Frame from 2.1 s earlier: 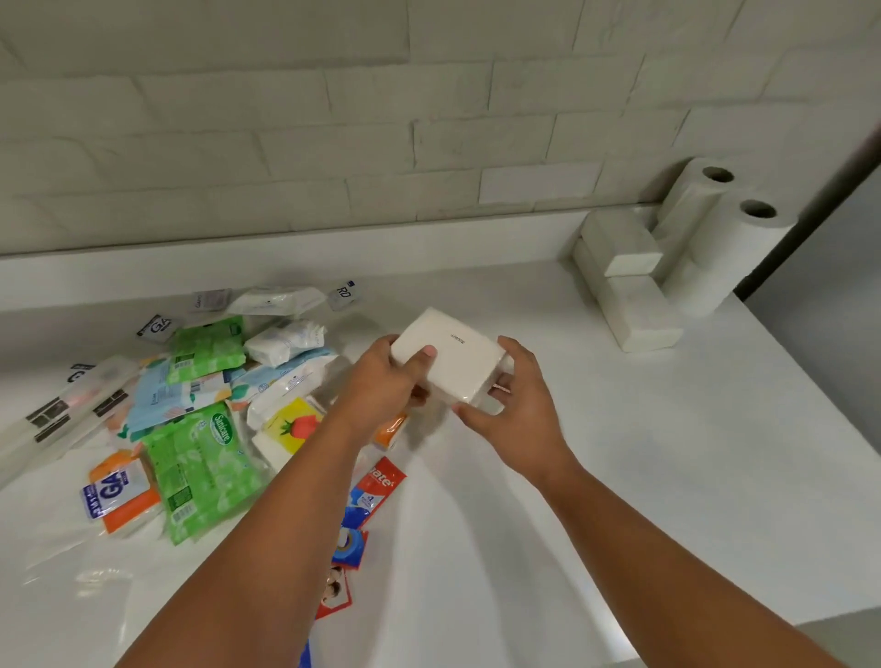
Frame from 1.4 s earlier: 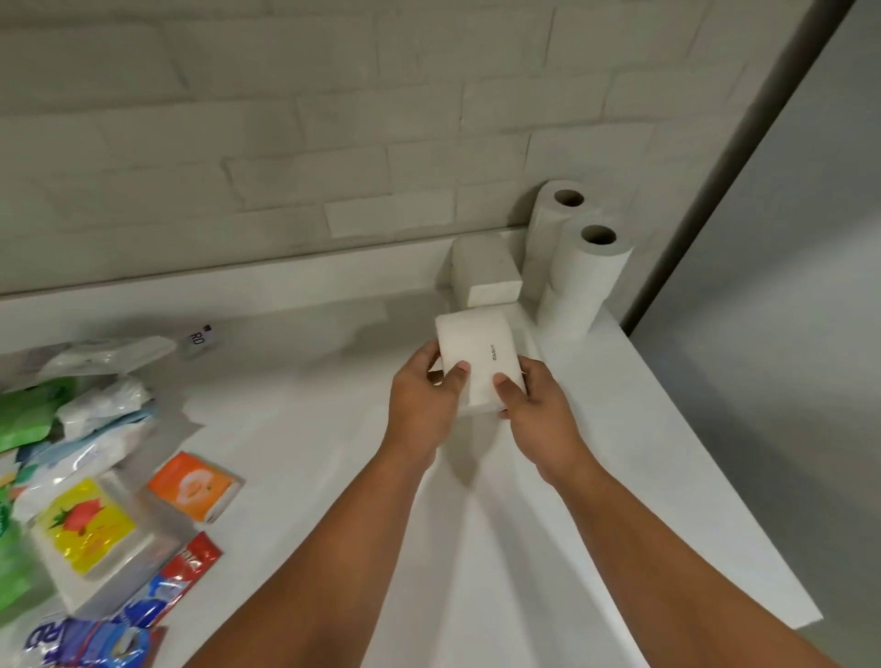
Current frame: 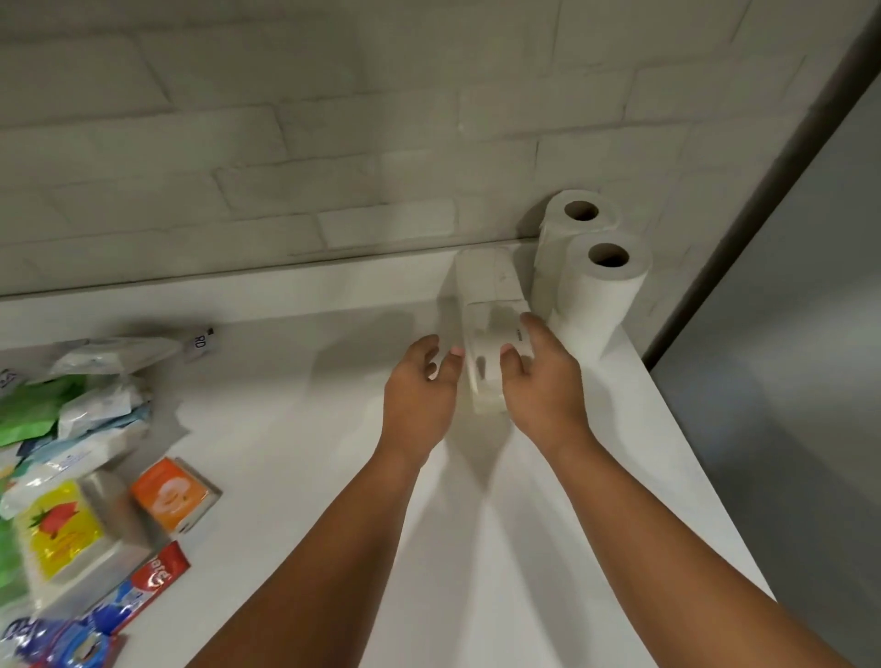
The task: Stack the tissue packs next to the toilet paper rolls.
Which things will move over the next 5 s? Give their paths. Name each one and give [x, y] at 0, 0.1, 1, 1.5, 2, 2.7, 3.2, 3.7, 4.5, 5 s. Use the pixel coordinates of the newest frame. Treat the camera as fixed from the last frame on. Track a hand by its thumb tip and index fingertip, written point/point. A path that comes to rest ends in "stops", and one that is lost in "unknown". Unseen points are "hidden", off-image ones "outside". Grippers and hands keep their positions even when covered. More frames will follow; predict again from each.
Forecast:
white tissue pack: [90, 558] [90, 558] [140, 557] [159, 520] [204, 499] [381, 341] [484, 249] [482, 252] [482, 250] [489, 256]
yellow pack with a red fruit picture: [59, 526] [59, 526] [101, 518] [107, 498] [118, 513] [134, 534] stops
left hand: [456, 345]/[437, 333] [422, 353]/[411, 340] [18, 544]/[20, 517] [10, 549]/[28, 504] [75, 533]/[115, 464] [350, 366]/[339, 344] [464, 257]/[454, 250] [474, 254]/[458, 256] [456, 269]/[442, 277] [479, 355]/[490, 369]
right hand: [509, 345]/[520, 314] [477, 347]/[491, 307] outside/[79, 523] [15, 601]/[90, 487] [110, 524]/[170, 443] [345, 374]/[359, 342] [513, 249]/[498, 269] [512, 259]/[508, 269] [498, 275]/[508, 268] [525, 353]/[506, 362]

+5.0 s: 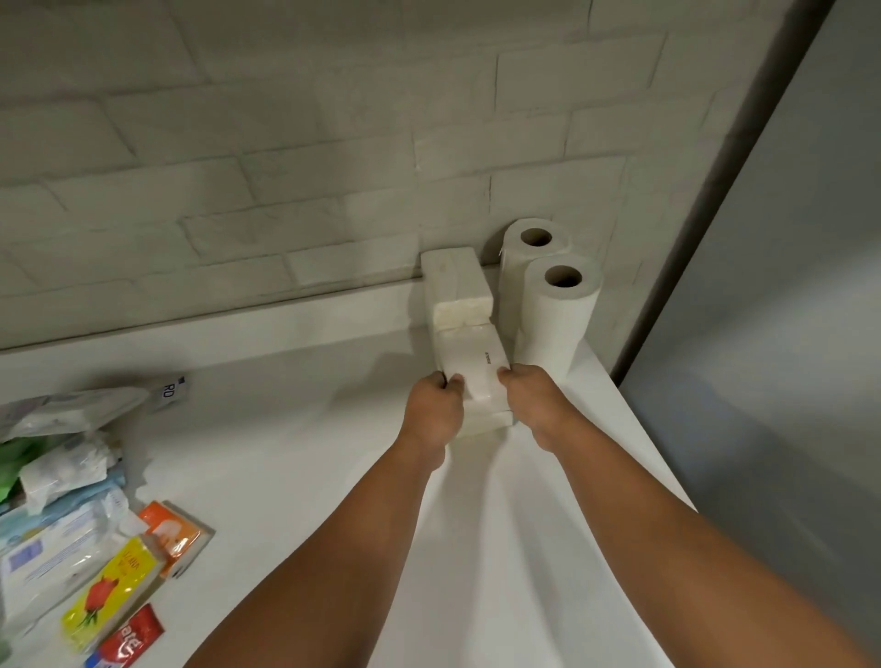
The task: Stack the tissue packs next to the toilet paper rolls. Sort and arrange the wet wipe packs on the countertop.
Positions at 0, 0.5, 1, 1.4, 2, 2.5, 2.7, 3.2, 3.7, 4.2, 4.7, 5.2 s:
white wet wipe pack: [62, 555] [62, 555] [62, 555] [62, 555] [91, 541] [68, 534] [44, 509] [242, 465] [359, 414] [379, 381] [391, 348] [388, 347]
left hand: [459, 377]/[470, 390] [437, 367]/[424, 360] [174, 480]/[177, 454] [31, 599]/[36, 557] [77, 576]/[73, 521] [46, 570]/[26, 542] [16, 523]/[49, 513] [219, 488]/[231, 468] [344, 424]/[345, 426] [385, 404]/[368, 374] [396, 365]/[376, 340] [384, 359]/[373, 338]
right hand: [502, 372]/[485, 383] [469, 362]/[485, 328] [205, 476]/[215, 442] [62, 593]/[74, 550] [80, 565]/[93, 529] [60, 527]/[116, 481] [91, 511]/[144, 481] [253, 475]/[254, 463] [382, 430]/[375, 409] [405, 394]/[399, 374] [413, 382]/[410, 360] [397, 387]/[395, 361]

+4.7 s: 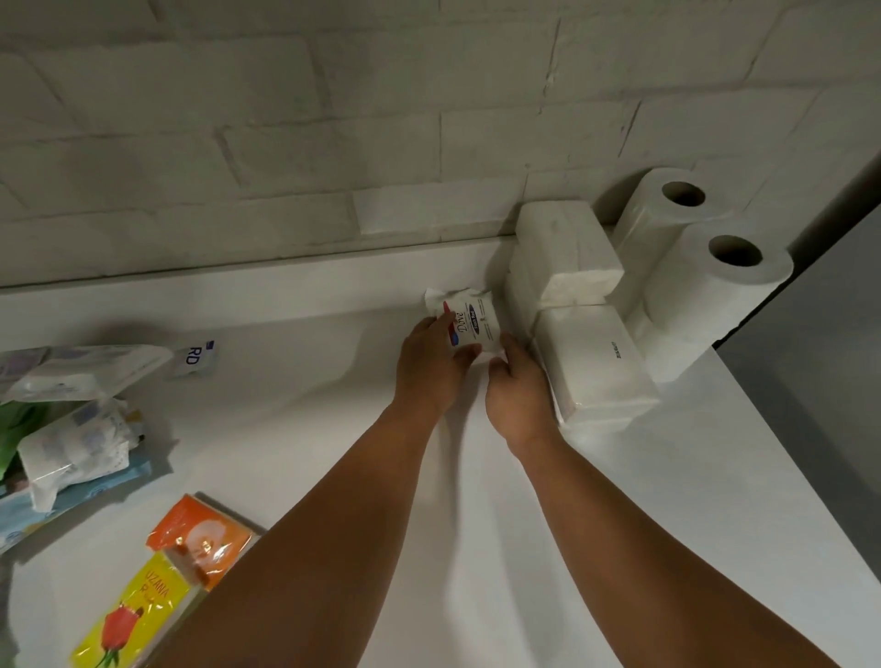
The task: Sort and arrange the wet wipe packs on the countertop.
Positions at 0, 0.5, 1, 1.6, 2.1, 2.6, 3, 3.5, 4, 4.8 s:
white wet wipe pack: [77, 448] [77, 448] [77, 448] [91, 452] [47, 449] [130, 409] [357, 370] [460, 294] [467, 302] [470, 305]
left hand: [477, 343]/[449, 309] [465, 336]/[448, 308] [301, 362]/[305, 343] [38, 481]/[75, 422] [46, 495]/[57, 427] [93, 431]/[117, 409] [334, 399]/[339, 384] [449, 319]/[446, 313] [457, 317]/[455, 316] [393, 337]/[383, 313]
right hand: [499, 367]/[492, 338] [484, 373]/[479, 339] [335, 379]/[347, 349] [102, 495]/[101, 427] [43, 450]/[51, 454] [143, 431]/[159, 399] [390, 383]/[395, 378] [484, 339]/[471, 313] [493, 334]/[479, 308] [447, 360]/[457, 320]

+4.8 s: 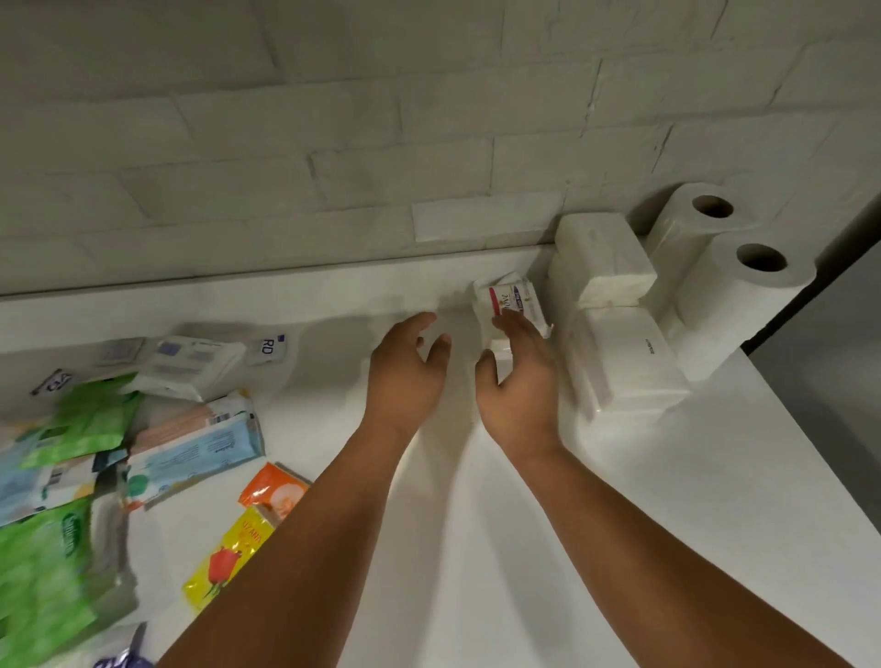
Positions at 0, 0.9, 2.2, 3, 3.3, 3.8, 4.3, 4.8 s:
white wet wipe pack: [187, 366] [185, 374] [370, 408] [517, 394] [514, 387] stops
white wet wipe pack: [107, 537] [107, 537] [107, 537] [107, 537] [107, 537] [107, 537] [94, 542] [80, 548]
green Sanicare wipe pack: [44, 581] [44, 581] [44, 581] [44, 581] [44, 581] [44, 581] [44, 581] [53, 545]
left hand: [442, 333]/[433, 312] [141, 403]/[149, 355] [341, 424]/[357, 422] [496, 408]/[498, 429] [498, 397]/[499, 411] [453, 416]/[439, 397] [182, 513]/[181, 476] [50, 606]/[65, 564]
right hand: [490, 353]/[499, 318] [171, 405]/[191, 352] [389, 404]/[400, 384] [545, 427]/[539, 391] [542, 411]/[537, 381] [501, 421]/[515, 381] [221, 515]/[217, 474] [76, 588]/[99, 552]

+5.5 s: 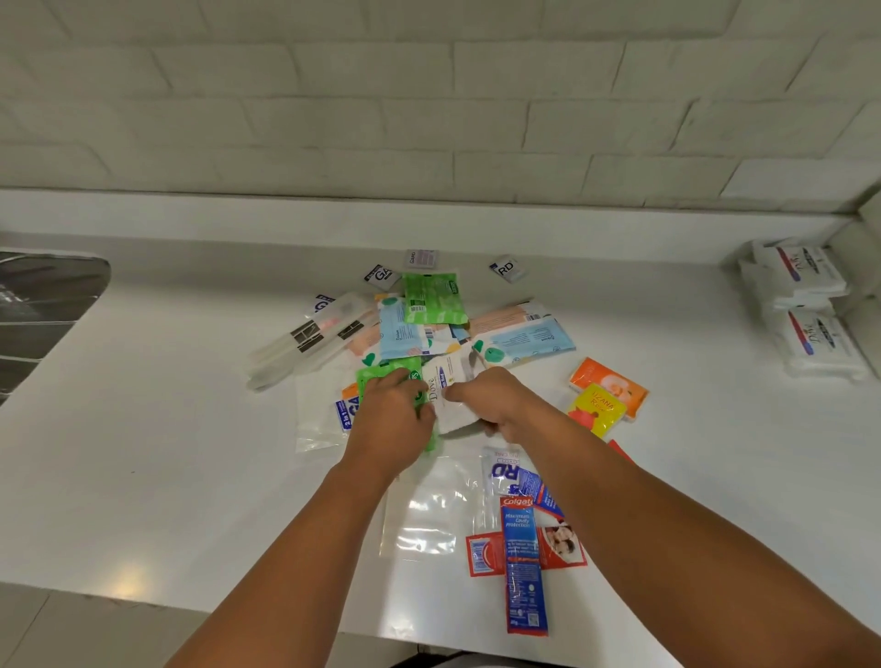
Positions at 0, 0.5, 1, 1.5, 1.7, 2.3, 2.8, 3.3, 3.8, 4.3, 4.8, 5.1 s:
white wet wipe pack: [452, 388] [515, 359] [702, 356] [813, 331] [811, 329] [803, 328] [823, 323] [830, 330] stops
green Sanicare wipe pack: [391, 383] [384, 417] [384, 417] [384, 417] [384, 417] [384, 417] [384, 417] [384, 417] [384, 417] [415, 418] [449, 384] [555, 353]
left hand: [426, 400]/[424, 384] [502, 362]/[482, 338] [708, 370]/[719, 359] [831, 335]/[839, 329] [825, 328]/[836, 328] [818, 331]/[805, 328] [831, 322]/[790, 316] [733, 326]/[719, 306] [515, 370]/[512, 347] [400, 417]/[387, 380] [463, 367]/[459, 382] [547, 354]/[535, 373]
right hand: [442, 392]/[453, 395] [535, 361]/[530, 361] [762, 360]/[740, 346] [871, 346]/[856, 332] [866, 348]/[852, 330] [870, 344]/[853, 325] [869, 353]/outside [777, 339]/[768, 311] [548, 391]/[542, 361] [413, 473]/[427, 419] [461, 425]/[449, 405] [581, 367]/[564, 366]

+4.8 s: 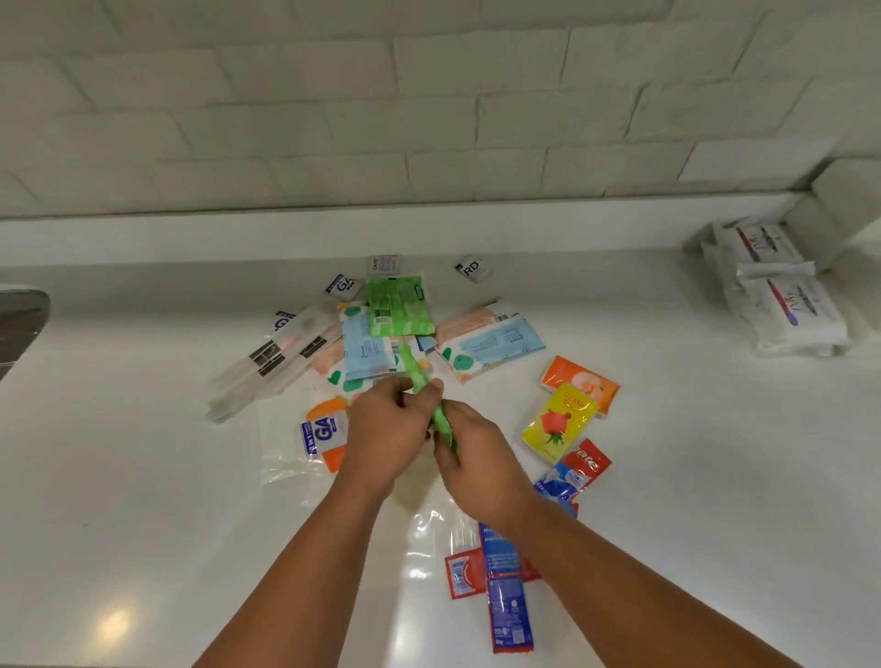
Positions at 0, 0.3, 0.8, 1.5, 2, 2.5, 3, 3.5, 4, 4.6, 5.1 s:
green Sanicare wipe pack: [427, 394] [534, 353] [651, 310] [664, 285] [665, 273] [676, 274] stops
green Sanicare wipe pack: [399, 304] [399, 304] [399, 304] [399, 304] [399, 304] [399, 304] [386, 283] [409, 302] [403, 293] [469, 277] [579, 292]
left hand: [436, 380]/[435, 395] [522, 359]/[512, 380] [642, 309]/[644, 315] [664, 292]/[650, 287] [659, 279]/[642, 274] [628, 259]/[622, 256] [443, 289]/[439, 275] [397, 312]/[384, 297] [397, 300]/[393, 317] [475, 337]/[470, 291] [558, 312]/[564, 310]
right hand: [440, 440]/[426, 419] [557, 370]/[541, 370] [698, 327]/[701, 306] [696, 311]/[696, 296] [698, 292]/[690, 290] [676, 280]/[677, 260] [506, 309]/[503, 289] [421, 324]/[430, 298] [416, 318]/[411, 318] [469, 285]/[455, 279] [601, 289]/[591, 284]

